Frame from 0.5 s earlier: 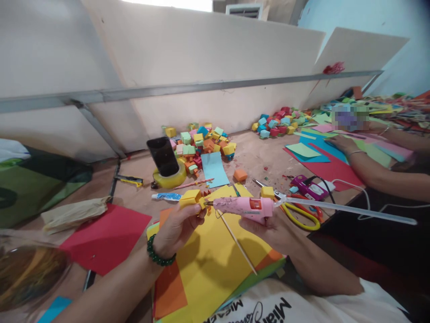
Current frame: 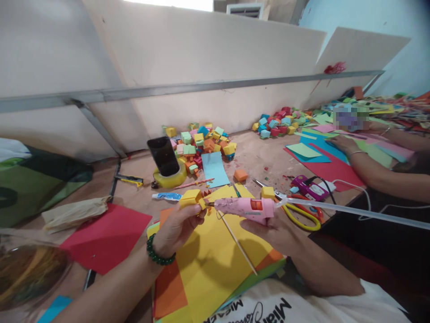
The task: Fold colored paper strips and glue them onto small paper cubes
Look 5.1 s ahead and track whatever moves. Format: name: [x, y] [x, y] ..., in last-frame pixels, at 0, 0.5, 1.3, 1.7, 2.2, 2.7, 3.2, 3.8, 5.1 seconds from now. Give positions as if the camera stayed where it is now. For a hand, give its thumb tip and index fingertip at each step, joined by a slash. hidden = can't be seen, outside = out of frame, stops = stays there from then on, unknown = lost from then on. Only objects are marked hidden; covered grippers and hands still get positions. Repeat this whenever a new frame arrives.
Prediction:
pink hot glue gun: [250, 208] [285, 156] [265, 166] stops
yellow paper cube: [191, 199] [193, 200] [193, 199] [195, 202] [182, 198] [145, 175] [149, 178] [151, 178] [140, 177]
left hand: [205, 206]/[204, 194] [208, 205]/[204, 199] [208, 206]/[204, 201] [209, 210]/[205, 209] [197, 203]/[195, 196] [155, 173]/[151, 169] [158, 181]/[156, 173] [160, 183]/[158, 174] [150, 178]/[147, 172]
right hand: [237, 224]/[222, 205] [272, 162]/[277, 168] [269, 176]/[275, 181] [256, 216]/[259, 224] [229, 246]/[232, 244] [192, 196]/[195, 194] [172, 169]/[170, 162] [180, 164]/[175, 158] unknown

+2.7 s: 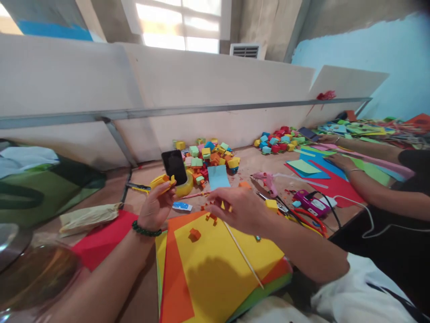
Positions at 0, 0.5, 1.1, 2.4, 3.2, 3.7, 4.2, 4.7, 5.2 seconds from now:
yellow paper cube: [161, 182] [161, 186] [164, 186] [152, 185] [153, 184] [151, 185] [155, 178] [186, 228] [183, 235]
left hand: [171, 181]/[167, 177] [170, 189]/[168, 182] [172, 191]/[170, 183] [162, 186]/[159, 181] [162, 186]/[159, 180] [161, 185]/[158, 177] [169, 181]/[165, 178] [201, 235]/[198, 220] [197, 242]/[195, 223]
right hand: [205, 202]/[206, 201] [181, 179]/[180, 172] [188, 174]/[184, 169] unknown

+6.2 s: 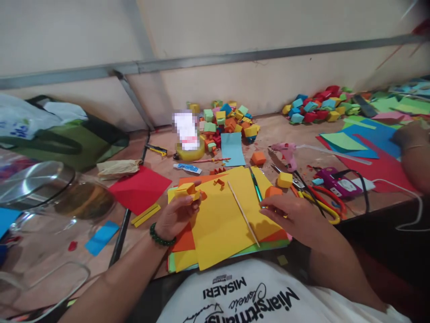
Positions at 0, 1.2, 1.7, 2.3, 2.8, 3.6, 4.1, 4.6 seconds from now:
yellow paper cube: [186, 190] [179, 184] [178, 185] [176, 186] [182, 193] [187, 195] stops
orange paper cube: [273, 194] [273, 194] [273, 194] [277, 194] [230, 212] [224, 215] [225, 214] [220, 216]
left hand: [194, 198]/[200, 184] [186, 187]/[187, 179] [186, 188]/[188, 177] [185, 188]/[188, 179] [198, 198]/[193, 185] [201, 202]/[197, 188] stops
right hand: [262, 209]/[258, 209] [289, 193]/[285, 193] [296, 179]/[299, 181] [276, 200]/[274, 191] [234, 219]/[220, 195] [258, 216]/[258, 218] [234, 222]/[229, 219] [223, 225]/[220, 218]

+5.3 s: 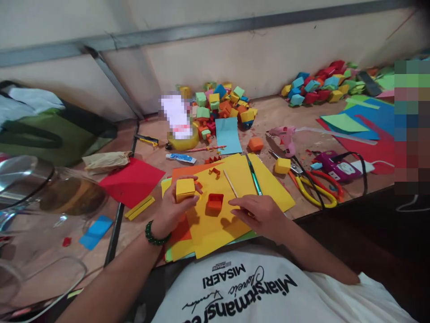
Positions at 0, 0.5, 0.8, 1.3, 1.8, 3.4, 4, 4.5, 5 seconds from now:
yellow paper cube: [185, 188] [189, 188] [200, 193] [206, 192] [204, 196] [203, 198] [211, 202] stops
thin wooden stick: [237, 197] [237, 197] [237, 197] [237, 197] [237, 197] hidden [245, 186] [254, 182] [248, 184]
left hand: [201, 195]/[196, 179] [206, 195]/[200, 180] [214, 200]/[206, 185] [218, 198]/[211, 184] [219, 202]/[211, 185] [208, 204]/[210, 190] [214, 207]/[219, 197] [216, 210]/[218, 196] [219, 210]/[219, 196]
right hand: [234, 210]/[229, 205] [237, 207]/[232, 207] [244, 206]/[238, 205] [245, 212]/[244, 213] [236, 202]/[232, 188] unknown

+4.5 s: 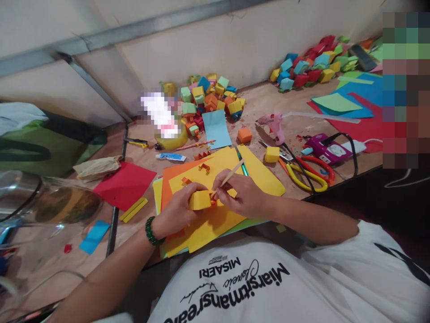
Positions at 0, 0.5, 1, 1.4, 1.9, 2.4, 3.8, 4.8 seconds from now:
yellow paper cube: [200, 200] [201, 199] [175, 182] [181, 188] [179, 190] [184, 191] [186, 195] [184, 192]
orange paper cube: [214, 199] [214, 199] [185, 182] [177, 192] [170, 199] [178, 196] [187, 199] [184, 194]
thin wooden stick: [230, 176] [225, 178] [225, 197] [205, 192] stops
left hand: [206, 207]/[207, 193] [209, 206]/[209, 193] [190, 188]/[190, 176] [186, 189]/[202, 183] [182, 189]/[187, 175] [177, 188]/[191, 179] [183, 194]/[189, 181] [187, 195]/[187, 178]
right hand: [219, 190]/[216, 192] [217, 193]/[215, 196] [231, 186]/[218, 185] [196, 195]/[195, 182] [195, 199]/[189, 187] [198, 196]/[193, 184] [196, 205]/[194, 188] [197, 200]/[195, 179]

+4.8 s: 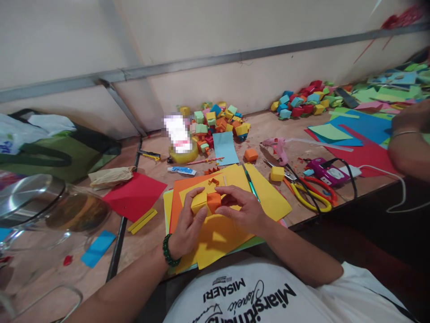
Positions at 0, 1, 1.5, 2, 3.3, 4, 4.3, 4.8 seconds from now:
yellow paper cube: [200, 203] [196, 201] [199, 207] [201, 205] [192, 198] [188, 197] [187, 197] [186, 202]
orange paper cube: [214, 202] [207, 201] [210, 207] [211, 204] [203, 197] [198, 196] stops
left hand: [204, 206]/[202, 190] [203, 197]/[204, 187] [207, 202]/[209, 197] [211, 202]/[207, 193] [201, 195]/[201, 190] [198, 195]/[197, 191] stops
right hand: [215, 211]/[212, 192] [215, 211]/[207, 198] [215, 213]/[206, 200] [213, 212]/[207, 194] [216, 202]/[215, 188] [219, 203]/[217, 192] [219, 204]/[217, 192] [218, 209]/[213, 198]

